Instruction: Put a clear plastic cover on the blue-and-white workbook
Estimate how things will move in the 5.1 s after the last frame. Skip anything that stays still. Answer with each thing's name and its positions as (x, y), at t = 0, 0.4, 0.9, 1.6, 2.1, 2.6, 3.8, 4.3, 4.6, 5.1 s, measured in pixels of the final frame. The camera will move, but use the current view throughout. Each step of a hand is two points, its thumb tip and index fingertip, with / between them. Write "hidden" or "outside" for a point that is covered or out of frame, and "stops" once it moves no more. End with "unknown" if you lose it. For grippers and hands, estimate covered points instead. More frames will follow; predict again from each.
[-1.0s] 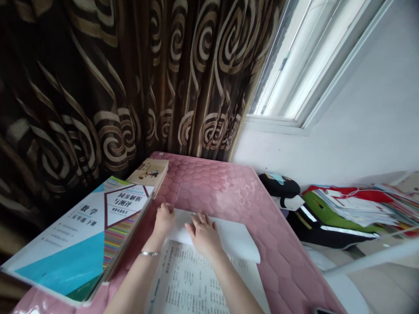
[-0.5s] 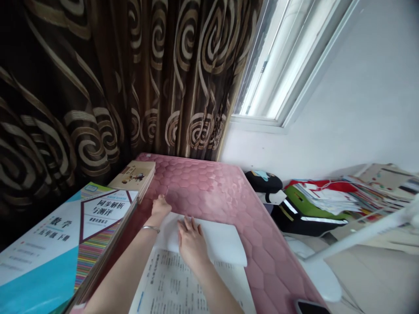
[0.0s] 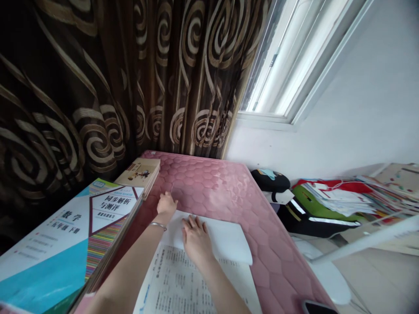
open workbook: (198, 263) (197, 263) (197, 263) (201, 259) (199, 251) (199, 251) (199, 255) (201, 258) (200, 260) (201, 264)
clear plastic book cover: (200, 206) (200, 205) (202, 204) (204, 201) (202, 198) (201, 195) (197, 200) (196, 201) (198, 203) (199, 205)
left hand: (176, 201)/(170, 195) (179, 201)/(184, 201) (180, 203)/(184, 206) (171, 201)/(179, 195) (170, 203)/(175, 201) (175, 197)/(176, 197) (172, 206)/(169, 204) (174, 209)/(169, 202) (174, 209)/(170, 203) (174, 217)/(166, 201)
right hand: (185, 230)/(183, 221) (185, 229)/(182, 221) (185, 229)/(183, 220) (181, 227)/(187, 215) (180, 215)/(182, 207) (183, 219)/(180, 211) (243, 221)/(244, 229) unknown

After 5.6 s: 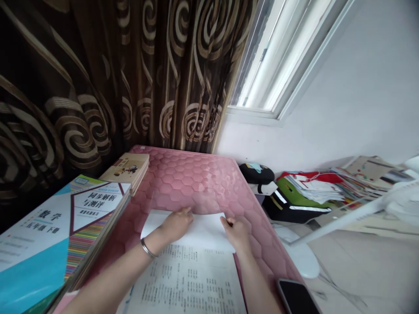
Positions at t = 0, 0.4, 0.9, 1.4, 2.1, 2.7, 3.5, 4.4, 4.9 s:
open workbook: (187, 260) (187, 260) (188, 256) (187, 255) (186, 255) (190, 253) stops
left hand: (190, 220)/(195, 223) (193, 222)/(194, 218) (214, 221)/(213, 210) (221, 223)/(222, 211) (222, 223)/(222, 211) (180, 207)/(182, 206) (150, 214)/(148, 224) stops

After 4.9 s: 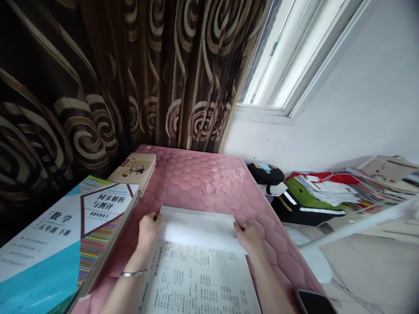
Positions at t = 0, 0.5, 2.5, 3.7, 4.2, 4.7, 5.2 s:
open workbook: (200, 257) (202, 255) (201, 252) (199, 250) (200, 249) stops

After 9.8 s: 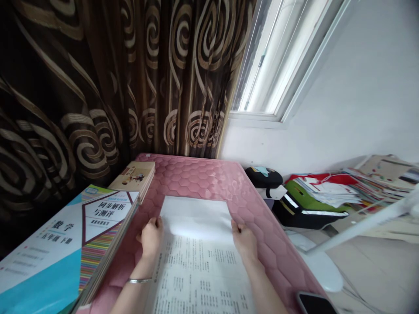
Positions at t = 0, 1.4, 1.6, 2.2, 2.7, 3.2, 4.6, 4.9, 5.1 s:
open workbook: (199, 247) (198, 244) (198, 244) (200, 242) (198, 246) (198, 246) (195, 261) (194, 266) (194, 266)
clear plastic book cover: (196, 208) (196, 206) (196, 206) (199, 196) (196, 202) (197, 202) (196, 213) stops
left hand: (158, 219)/(160, 224) (159, 218)/(161, 224) (159, 218)/(160, 224) (161, 211)/(162, 215) (163, 213)/(164, 206) (198, 224)/(195, 211) unknown
right hand: (234, 221)/(232, 231) (234, 221)/(232, 231) (234, 221)/(232, 230) (234, 216)/(231, 222) (232, 218)/(231, 219) (215, 217)/(214, 209) (193, 233)/(193, 221) (194, 241)/(193, 226) (195, 241)/(193, 226)

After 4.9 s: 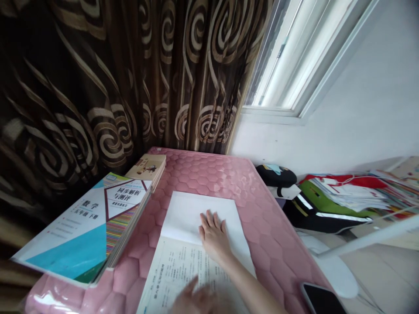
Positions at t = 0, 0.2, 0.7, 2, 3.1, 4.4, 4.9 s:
left hand: (216, 298)/(221, 280) (199, 239)/(200, 223) (197, 223)/(192, 208) (176, 203)/(173, 194) (177, 201)/(177, 191) (175, 204)/(175, 194) (178, 223)/(180, 213)
right hand: (202, 228)/(201, 215) (203, 228)/(201, 214) (211, 226)/(215, 213) (221, 207)/(228, 199) (224, 208)/(229, 200) (222, 207)/(228, 199) (194, 207)/(200, 196)

